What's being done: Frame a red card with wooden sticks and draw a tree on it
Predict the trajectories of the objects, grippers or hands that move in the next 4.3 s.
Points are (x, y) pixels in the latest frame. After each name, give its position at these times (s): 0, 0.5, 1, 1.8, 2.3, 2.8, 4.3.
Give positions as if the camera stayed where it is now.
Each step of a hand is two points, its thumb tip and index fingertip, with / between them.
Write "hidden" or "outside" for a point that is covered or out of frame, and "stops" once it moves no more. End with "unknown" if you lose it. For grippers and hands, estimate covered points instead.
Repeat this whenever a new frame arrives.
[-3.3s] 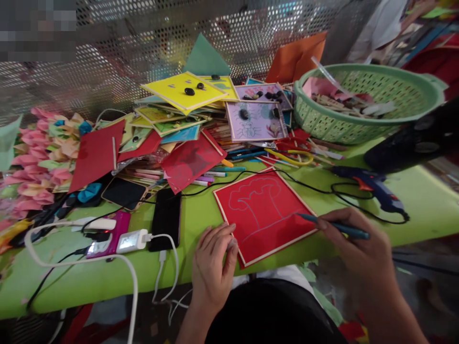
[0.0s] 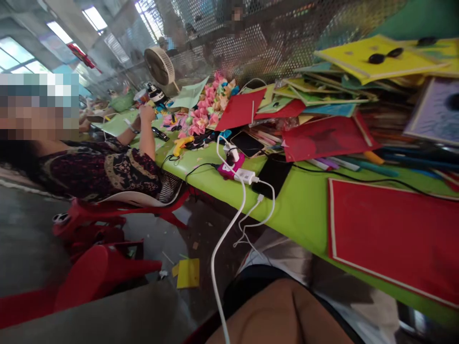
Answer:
red stick-framed card with tree drawing: (405, 234) (405, 234) (405, 234) (405, 234) (405, 234) (385, 233) (371, 218)

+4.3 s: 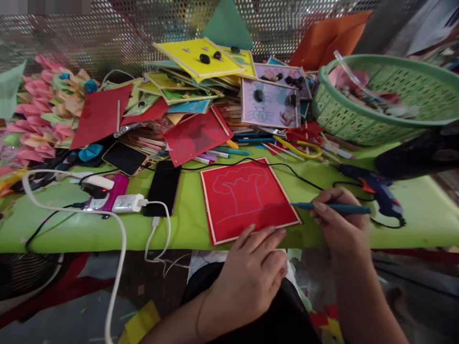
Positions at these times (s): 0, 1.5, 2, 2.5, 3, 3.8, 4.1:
teal marker pen: (331, 207) (261, 229) (259, 230) stops
left hand: (283, 267)/(288, 260) (219, 258)/(222, 246) stops
right hand: (311, 203)/(319, 203) (244, 227)/(250, 227) (242, 228)/(248, 229) stops

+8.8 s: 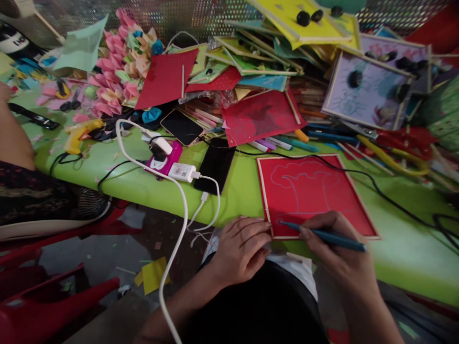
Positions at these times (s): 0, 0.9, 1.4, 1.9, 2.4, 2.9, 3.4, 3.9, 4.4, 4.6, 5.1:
left hand: (268, 248)/(274, 239) (268, 248)/(274, 239) (268, 248)/(274, 238) (259, 246)/(273, 239) (257, 246)/(273, 237) (258, 245)/(272, 238) (266, 246)/(273, 238) stops
right hand: (300, 227)/(307, 231) (301, 228)/(307, 232) (303, 227)/(308, 231) (307, 227)/(304, 220) (306, 223)/(301, 222) (310, 224)/(306, 224) (306, 226)/(313, 229) (297, 228)/(306, 229) stops

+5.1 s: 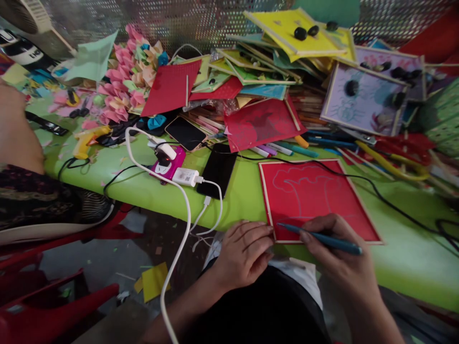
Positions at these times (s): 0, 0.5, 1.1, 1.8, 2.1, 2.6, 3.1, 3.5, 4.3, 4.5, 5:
teal marker pen: (321, 238) (329, 237) (328, 237) (329, 247) (325, 247) (324, 246) (322, 245) (323, 245) stops
right hand: (300, 231)/(307, 233) (308, 227)/(315, 232) (308, 227)/(315, 233) (305, 237)/(315, 241) (301, 238)/(310, 241) (300, 239)/(309, 240) (300, 239)/(309, 241) (303, 238)/(309, 242) (307, 237)/(316, 241) (304, 238)/(313, 243) (303, 239)/(312, 244)

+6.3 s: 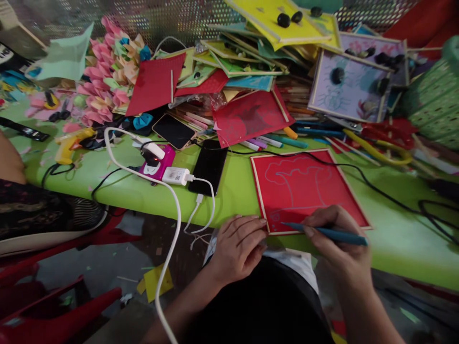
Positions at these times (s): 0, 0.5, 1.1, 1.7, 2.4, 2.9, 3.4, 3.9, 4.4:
teal marker pen: (326, 233) (326, 235) (345, 234) (456, 231) (405, 221) (404, 222) (404, 220) (410, 224) (403, 223)
left hand: (262, 244)/(269, 234) (263, 244)/(268, 234) (262, 244)/(269, 235) (259, 235)/(271, 230) (255, 226)/(266, 221) stops
right hand: (303, 222)/(311, 229) (303, 226)/(311, 231) (326, 226)/(334, 225) (416, 216)/(419, 213) (380, 211)/(384, 217) (378, 211)/(382, 218) (378, 208)/(384, 217) (385, 211)/(390, 220) (376, 212)/(380, 218)

